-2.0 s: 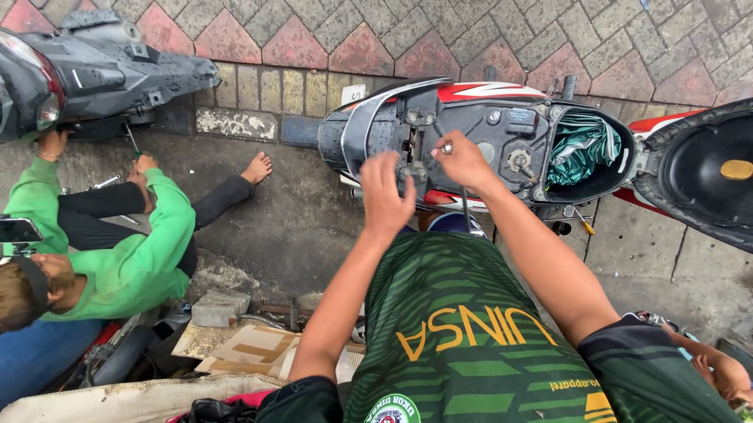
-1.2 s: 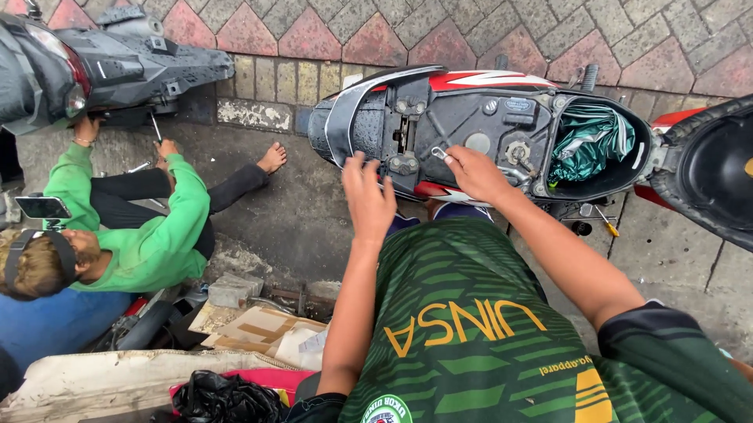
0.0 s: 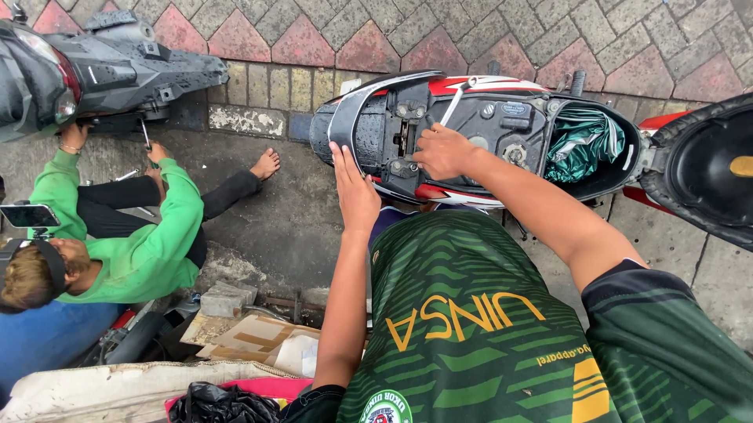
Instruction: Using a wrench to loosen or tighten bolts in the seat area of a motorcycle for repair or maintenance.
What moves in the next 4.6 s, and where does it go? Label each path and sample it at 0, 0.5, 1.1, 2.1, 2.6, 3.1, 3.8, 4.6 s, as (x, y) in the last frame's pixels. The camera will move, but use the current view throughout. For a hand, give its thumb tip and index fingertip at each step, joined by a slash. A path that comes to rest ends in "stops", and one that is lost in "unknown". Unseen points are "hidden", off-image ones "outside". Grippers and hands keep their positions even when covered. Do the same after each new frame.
silver double-ended ring wrench: (445, 125) (462, 153) (460, 137) (464, 161) (454, 126) (438, 118) (443, 120) (491, 177)
left hand: (365, 176)/(345, 145) (366, 176)/(345, 144) (367, 174)/(345, 143) (367, 172)/(345, 144) (367, 172)/(345, 144) (367, 171)/(345, 143) (367, 170)/(345, 143) (352, 188)/(338, 173)
right hand: (416, 165)/(424, 160) (419, 169)/(424, 166) (420, 154)/(429, 156) (411, 165)/(423, 169) (414, 159)/(424, 158) (416, 161)/(419, 159) (413, 164)/(419, 162) (473, 161)/(476, 162)

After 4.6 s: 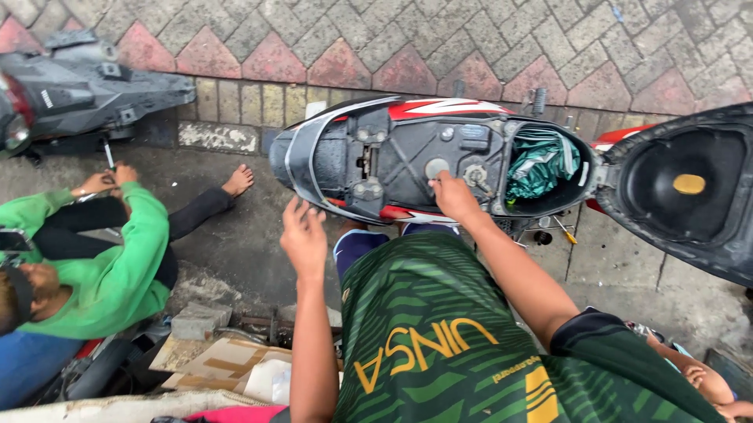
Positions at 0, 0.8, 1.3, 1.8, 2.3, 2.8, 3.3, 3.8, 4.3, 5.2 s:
silver double-ended ring wrench: (453, 197) (406, 216) (385, 209) (414, 197) (402, 171) (405, 170) (408, 198) (403, 162) (403, 164) (402, 158)
left hand: (311, 215)/(296, 200) (372, 194)/(373, 196) (338, 184)/(336, 193) (337, 194)/(334, 189) stops
right hand: (434, 182)/(438, 182) (388, 217)/(393, 199) (389, 215)/(390, 213) (398, 198)/(413, 199) (388, 179)/(401, 173) (388, 176)/(402, 173) (397, 194)/(404, 203) (383, 176)/(398, 167) (381, 174)/(396, 166) (363, 185)/(379, 175)

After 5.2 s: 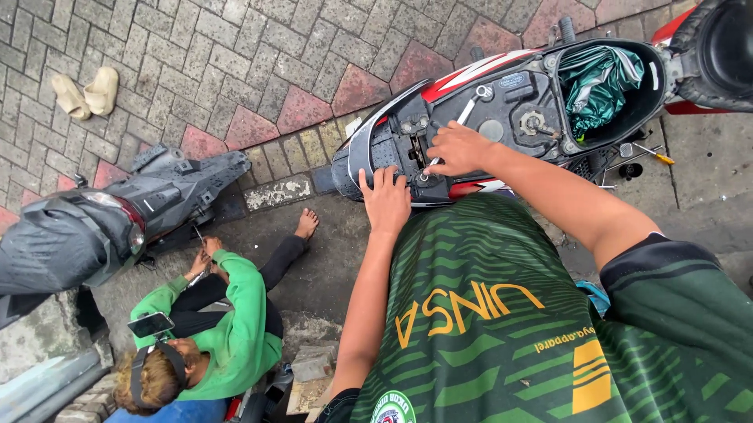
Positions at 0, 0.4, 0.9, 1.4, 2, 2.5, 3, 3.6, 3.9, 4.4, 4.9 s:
silver double-ended ring wrench: (453, 134) (449, 134) (467, 160) (435, 131) (466, 157) (434, 130) (467, 165) (426, 128) (435, 132) (466, 176) (433, 133)
right hand: (425, 173)/(437, 159) (422, 177)/(434, 161) (428, 171)/(438, 174) (419, 177)/(425, 169) (427, 175)/(433, 173) (419, 175)/(425, 171) (423, 171)/(434, 177) (417, 175)/(418, 171) (419, 174)/(422, 171) (424, 170)/(432, 167) (420, 174)/(418, 171)

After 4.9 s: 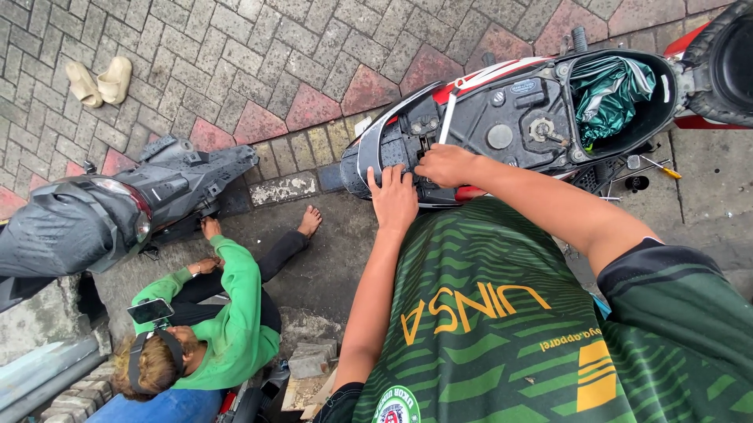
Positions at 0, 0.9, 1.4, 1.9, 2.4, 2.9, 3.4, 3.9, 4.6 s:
silver double-ended ring wrench: (442, 135) (462, 138) (457, 136) (476, 160) (441, 132) (471, 181) (450, 133) (439, 131) (476, 167)
right hand: (427, 175)/(425, 172) (435, 175)/(431, 168) (430, 176)/(422, 170) (440, 172)/(444, 167) (427, 175)/(422, 173) (428, 176)/(431, 168) (433, 174)/(424, 169) (425, 176)/(422, 175) (435, 173)/(438, 168)

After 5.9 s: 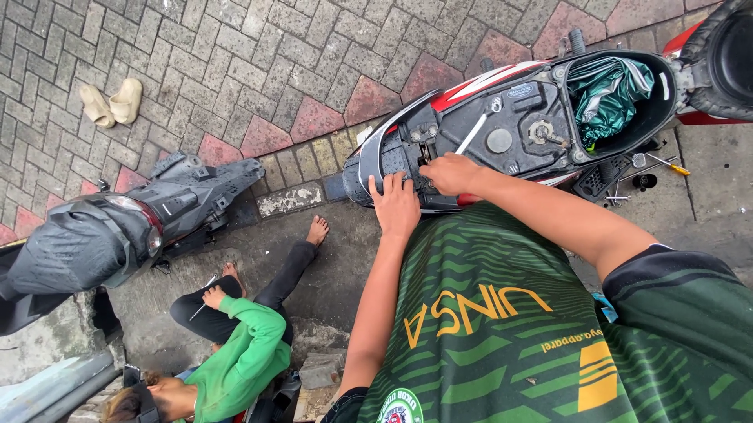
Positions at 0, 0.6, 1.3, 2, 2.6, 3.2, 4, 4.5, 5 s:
silver double-ended ring wrench: (462, 146) (439, 140) (451, 141) (472, 159) (478, 171) (481, 137) (457, 103) (464, 164) (476, 143)
left hand: (414, 194)/(408, 185) (413, 195)/(408, 187) (414, 194)/(408, 185) (415, 194)/(409, 186) (415, 192)/(410, 186) (414, 192)/(410, 185) (421, 172)/(415, 156) (429, 168)/(420, 138) (424, 163)/(424, 137)
right hand: (433, 183)/(427, 176) (422, 184)/(424, 184) (427, 181)/(419, 175) (462, 168)/(476, 155) (464, 179)/(478, 171) (460, 144)/(470, 143) (437, 124)/(444, 112) (438, 149)/(445, 161) (453, 144)/(465, 148)

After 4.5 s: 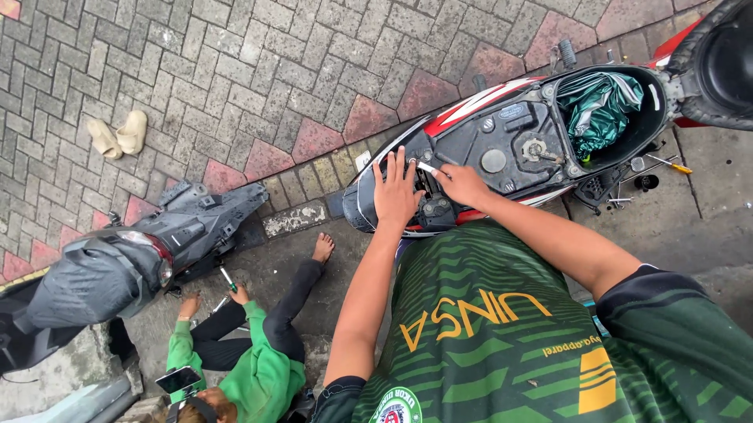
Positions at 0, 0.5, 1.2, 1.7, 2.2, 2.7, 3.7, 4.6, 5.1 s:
silver double-ended ring wrench: (459, 184) (469, 165) (443, 121) (452, 187) (465, 163) (439, 117) (452, 188) (442, 117) (428, 113)
right hand: (433, 171)/(440, 182) (447, 167)/(459, 169) (430, 140)/(434, 132) (431, 175)/(432, 183) (444, 164)/(449, 170) (423, 149)/(430, 135) (429, 169)/(429, 180) (423, 149)/(430, 138) (416, 148)/(422, 132)

